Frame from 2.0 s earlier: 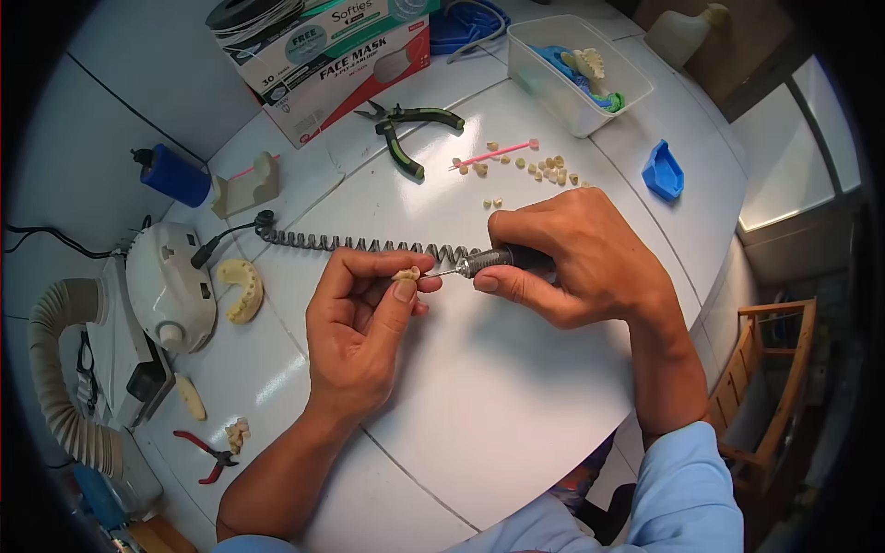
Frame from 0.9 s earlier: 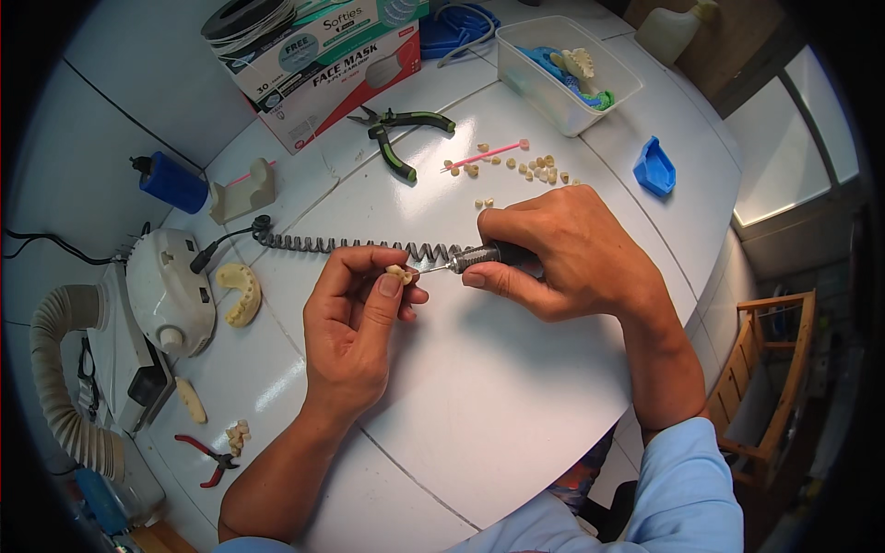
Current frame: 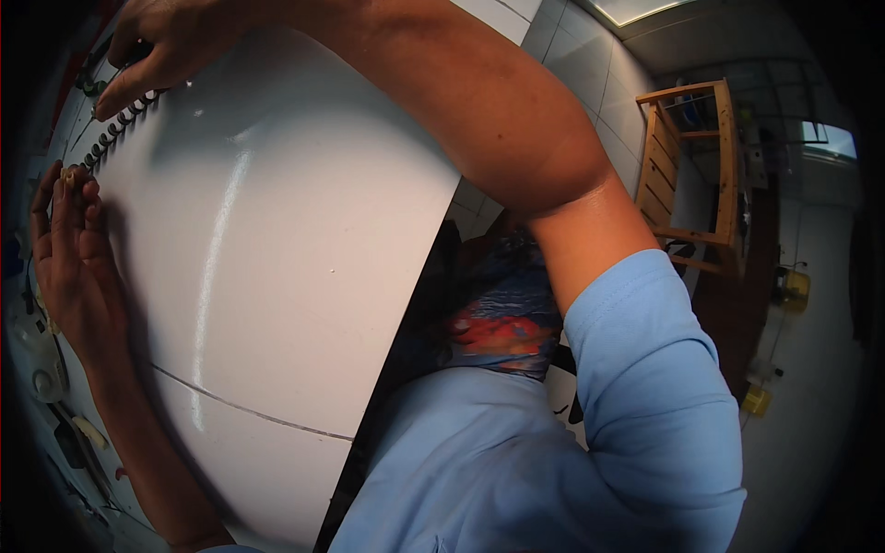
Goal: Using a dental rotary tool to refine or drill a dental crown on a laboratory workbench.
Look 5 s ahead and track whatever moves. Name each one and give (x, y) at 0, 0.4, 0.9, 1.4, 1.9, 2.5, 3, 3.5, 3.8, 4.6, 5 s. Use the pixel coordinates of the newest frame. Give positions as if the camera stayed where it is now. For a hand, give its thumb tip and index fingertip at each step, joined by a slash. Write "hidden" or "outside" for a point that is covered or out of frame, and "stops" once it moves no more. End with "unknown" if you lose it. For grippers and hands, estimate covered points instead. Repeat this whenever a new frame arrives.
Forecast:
dental rotary handpiece with coiled cord: (127, 58) (116, 71) (126, 57) (132, 51) (155, 45) (178, 51) (194, 41) (196, 58) stops
small ivory dental crown: (73, 174) (69, 177) (71, 171) (76, 166) (92, 159) (104, 154) (109, 149) (110, 148) (114, 147) (124, 142) (115, 145)
left hand: (62, 202)/(61, 169) (62, 206)/(59, 175) (63, 198)/(58, 169) (66, 192)/(61, 162) (86, 184)/(79, 153) (103, 169)/(97, 142) (106, 154)/(105, 137) (107, 154)/(108, 138) (106, 156)/(112, 136) (116, 146)/(126, 125) (114, 148)/(105, 129)
right hand: (101, 111)/(156, 76) (99, 110)/(149, 77) (101, 107)/(153, 74) (100, 106)/(156, 74) (115, 108)/(169, 68) (148, 99)/(186, 51) (160, 98)/(204, 45) (163, 119)/(220, 60) (167, 121)/(221, 60) (171, 114)/(215, 56) (169, 124)/(212, 65)

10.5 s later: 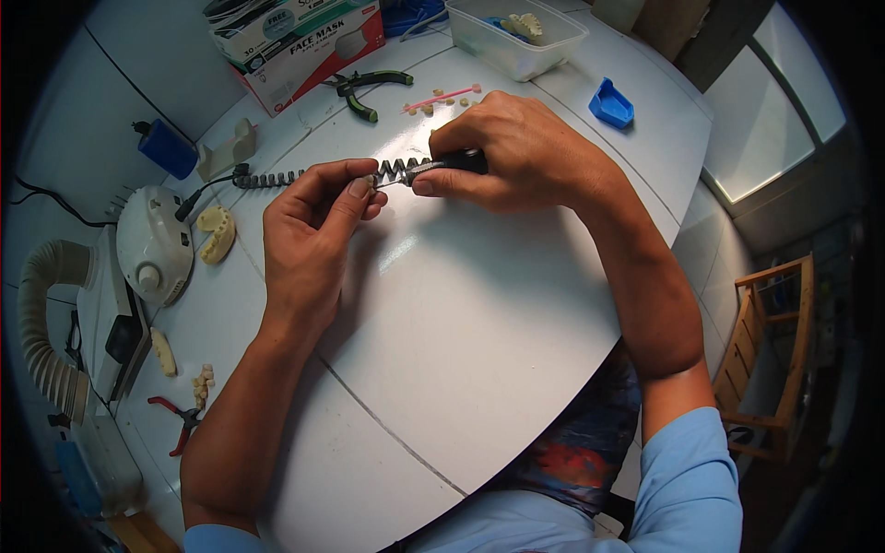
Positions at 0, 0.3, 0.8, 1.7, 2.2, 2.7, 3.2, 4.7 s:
dental rotary handpiece with coiled cord: (451, 163) (464, 152) (459, 160) (465, 154) (464, 161) (467, 164) (477, 120) (479, 179)
small ivory dental crown: (371, 181) (371, 177) (377, 181) (375, 181) (384, 188) (391, 190) (387, 193) (397, 211)
left hand: (366, 181)/(372, 166) (366, 180)/(372, 161) (370, 182)/(375, 167) (382, 194)/(382, 161) (394, 204)/(389, 165) (396, 204)/(393, 171) (388, 199)/(386, 179) (389, 215)/(390, 208)
right hand: (419, 187)/(465, 172) (431, 177)/(466, 159) (425, 186)/(471, 168) (432, 181)/(464, 161) (435, 187)/(484, 171) (435, 196)/(478, 174) (440, 141)/(471, 142) (446, 208)/(504, 189)

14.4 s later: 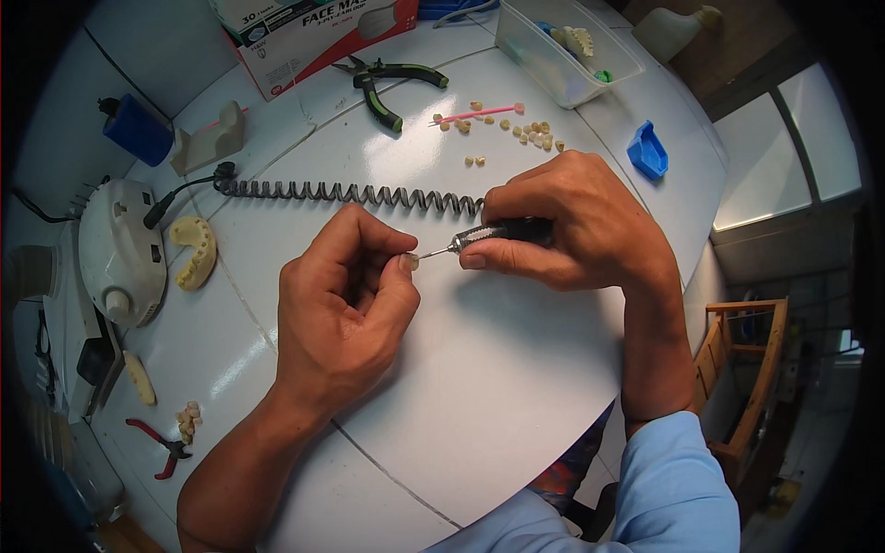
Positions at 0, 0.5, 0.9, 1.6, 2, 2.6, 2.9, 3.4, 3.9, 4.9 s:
small ivory dental crown: (411, 261) (411, 263) (411, 261) (406, 256) (408, 250) (412, 242) (413, 252) (418, 258) stops
left hand: (401, 264)/(399, 259) (401, 264)/(401, 259) (400, 262)/(400, 258) (393, 253)/(398, 249) (397, 253)/(396, 244) (413, 250)/(414, 231) (420, 253)/(410, 241) (430, 271)/(411, 250) (428, 276)/(430, 238) (436, 270)/(417, 241)

